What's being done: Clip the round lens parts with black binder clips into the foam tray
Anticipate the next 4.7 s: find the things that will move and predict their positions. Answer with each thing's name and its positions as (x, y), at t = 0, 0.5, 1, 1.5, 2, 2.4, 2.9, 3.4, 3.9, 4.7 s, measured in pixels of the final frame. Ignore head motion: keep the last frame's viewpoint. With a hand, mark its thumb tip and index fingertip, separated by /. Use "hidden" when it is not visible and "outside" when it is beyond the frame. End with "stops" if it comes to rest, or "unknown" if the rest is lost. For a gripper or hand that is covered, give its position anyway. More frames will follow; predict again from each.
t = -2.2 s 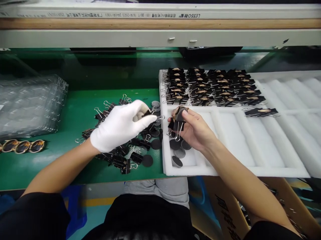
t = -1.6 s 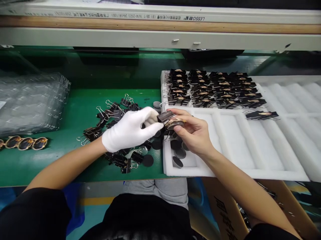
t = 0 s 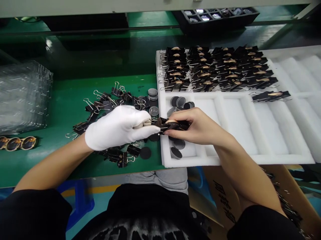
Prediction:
gold round lens case: (172, 123) (172, 119) (168, 118) (222, 125) (274, 98) (279, 103) stops
gold round lens case: (29, 143) (29, 143) (29, 143) (29, 143) (29, 143) (29, 143) (32, 145) (35, 147) (37, 149) (66, 115)
black round pad: hidden hidden hidden hidden hidden hidden hidden (187, 133) (181, 136) (172, 128)
black binder clip: (162, 125) (160, 119) (156, 119) (203, 124) (262, 101) (265, 105) stops
black binder clip: (184, 125) (187, 119) (181, 120) (245, 128) (287, 98) (290, 102) stops
left hand: (157, 128)/(139, 130) (160, 116)/(149, 134) (157, 126)/(146, 131) (159, 137)/(164, 118) (150, 128)/(158, 114) (77, 119)/(83, 104) (57, 133)/(41, 126) (39, 141)/(28, 141) (43, 153)/(38, 142) (70, 118)/(65, 116)
right hand: (166, 132)/(170, 135) (169, 117)/(167, 103) (162, 127)/(160, 119) (218, 128)/(213, 121) (274, 103)/(272, 98) (280, 104)/(287, 96) (190, 142)/(186, 131) (192, 146)/(189, 139) (180, 141)/(178, 135) (168, 133)/(167, 126)

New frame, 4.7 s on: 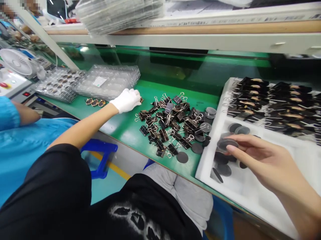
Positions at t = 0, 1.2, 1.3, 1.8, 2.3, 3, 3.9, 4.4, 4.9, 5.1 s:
gold round lens case: (140, 100) (244, 111) (249, 108) (238, 118) (252, 115) (231, 127) (246, 123) (252, 122) (247, 125) (241, 127)
black round pad: (228, 145) (235, 123) (236, 122) (221, 129) (236, 122) (219, 136) (234, 132) (241, 129) (237, 132) (230, 134)
black binder clip: hidden hidden hidden hidden hidden (232, 118) (237, 122) (257, 112) (261, 118) (253, 121)
left hand: (140, 102)/(136, 100) (227, 111)/(220, 117) (230, 111)/(225, 119) (228, 120)/(221, 123) (202, 130)/(186, 126) (216, 122)/(197, 120) (216, 122)/(196, 122) (208, 117)/(196, 116) (189, 125)/(184, 121) (192, 119)/(187, 120)
right hand: (224, 146)/(223, 140) (237, 123)/(236, 119) (236, 122)/(242, 117) (229, 123)/(230, 117) (245, 119)/(240, 117) (222, 133)/(219, 130) (233, 125)/(231, 122) (244, 124)/(238, 115) (242, 128)/(239, 124) (233, 133)/(232, 125)

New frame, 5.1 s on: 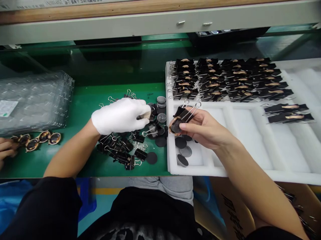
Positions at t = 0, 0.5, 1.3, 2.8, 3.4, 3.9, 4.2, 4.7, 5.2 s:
gold round lens case: (176, 125) (169, 130) (184, 108) (280, 136) (297, 128) stops
black round pad: (177, 126) (170, 133) (184, 109) hidden hidden hidden hidden hidden hidden
black binder clip: (184, 114) (180, 123) (198, 105) (317, 141) (312, 128) stops
black binder clip: (152, 113) (161, 118) (170, 109) (250, 133) (279, 128) stops
left hand: (144, 121)/(140, 123) (165, 119)/(154, 116) (161, 108)/(146, 120) (171, 138)/(185, 115) (94, 116)/(96, 97) (53, 145)/(44, 134) (83, 148)/(81, 137) (91, 128)/(90, 120) (87, 136)/(81, 125)
right hand: (176, 127)/(176, 117) (170, 136)/(168, 123) (183, 107)/(183, 105) (281, 147)/(273, 137) unknown

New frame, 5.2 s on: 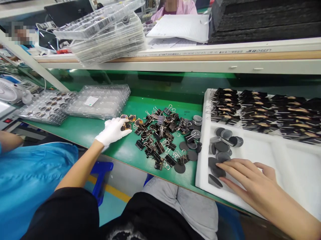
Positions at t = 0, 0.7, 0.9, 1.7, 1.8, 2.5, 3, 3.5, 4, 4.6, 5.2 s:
gold round lens case: (125, 126) (164, 124) (195, 138) (206, 130) (207, 130) (213, 135) (216, 138) (228, 126) (217, 135) (247, 128) (213, 144)
black round pad: (217, 167) (211, 148) (206, 137) (207, 131) (207, 131) (215, 135) (216, 140) (229, 127) (218, 137) (216, 141) (214, 146)
black binder clip: hidden hidden hidden hidden hidden hidden (206, 127) (201, 127) (203, 137) (247, 139) (212, 132)
left hand: (130, 130)/(128, 121) (167, 130)/(169, 108) (203, 141)/(217, 121) (210, 134)/(208, 130) (210, 133)/(199, 134) (194, 151)/(179, 146) (200, 132)/(186, 128) (200, 131)/(184, 131) (200, 144)/(186, 140) (178, 155)/(171, 151) (204, 137)/(194, 128)
right hand: (226, 176)/(219, 166) (217, 147)/(214, 152) (208, 134)/(209, 140) (207, 139)/(209, 131) (209, 137)/(208, 129) (215, 136)/(212, 133) (218, 141)/(214, 136) (231, 126)/(228, 123) (219, 138)/(215, 134) (250, 117)/(243, 128) (208, 146)/(205, 143)

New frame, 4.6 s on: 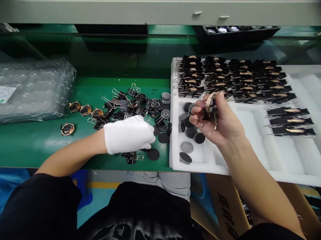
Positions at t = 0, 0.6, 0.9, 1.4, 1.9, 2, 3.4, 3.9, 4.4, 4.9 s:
gold round lens case: (210, 102) (179, 129) (183, 123) (184, 124) (191, 128) (198, 139) hidden hidden hidden (306, 141)
gold round lens case: (68, 129) (68, 129) (68, 129) (68, 129) (68, 129) (68, 129) (68, 130) (85, 121) (74, 120) (159, 120)
black round pad: (182, 124) (180, 131) (185, 125) (184, 126) hidden hidden hidden hidden hidden hidden
black round pad: (153, 155) (153, 155) (153, 155) (153, 155) (153, 155) (153, 155) (153, 155) (155, 154) (161, 140) (163, 118)
black binder clip: (210, 115) (176, 115) (184, 119) (196, 126) (198, 133) (207, 136) hidden hidden hidden (287, 140)
black binder clip: hidden (164, 115) (173, 116) (176, 122) (175, 120) (198, 144) hidden hidden hidden outside
left hand: (149, 145)/(140, 143) (169, 121)/(159, 112) (167, 115)/(149, 121) (170, 123)/(149, 126) (172, 104)/(157, 129) (174, 113)/(164, 136) (72, 136)/(68, 123) (85, 128)/(80, 118) (85, 121)/(71, 100) (153, 117)/(175, 93)
right hand: (212, 89)/(206, 103) (174, 133)/(171, 129) (177, 127)/(175, 124) (173, 131)/(173, 129) (196, 140)/(192, 116) (205, 155)/(204, 132) unknown

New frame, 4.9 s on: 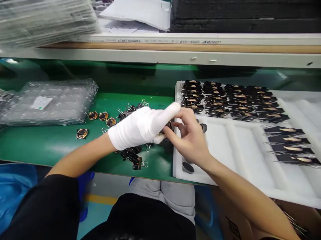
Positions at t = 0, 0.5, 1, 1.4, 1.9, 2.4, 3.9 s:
gold round lens case: (167, 129) (176, 115) (174, 121) (172, 126) (182, 112) (191, 107) (177, 124)
black round pad: (170, 127) (177, 116) (175, 124) (172, 130) (182, 113) hidden (178, 127)
black binder clip: hidden hidden (162, 110) (164, 122) (171, 115) (185, 115) (185, 126)
left hand: (161, 127)/(179, 109) (152, 145)/(145, 140) (156, 103)/(145, 113) (161, 126)/(145, 126) (162, 117)/(150, 125) (163, 117)/(152, 126) (161, 123)/(145, 127)
right hand: (164, 127)/(166, 118) (177, 113)/(176, 111) (173, 121)/(173, 118) (168, 129)/(169, 124) (183, 108)/(183, 110) (192, 104)/(189, 109) (171, 128)/(172, 123)

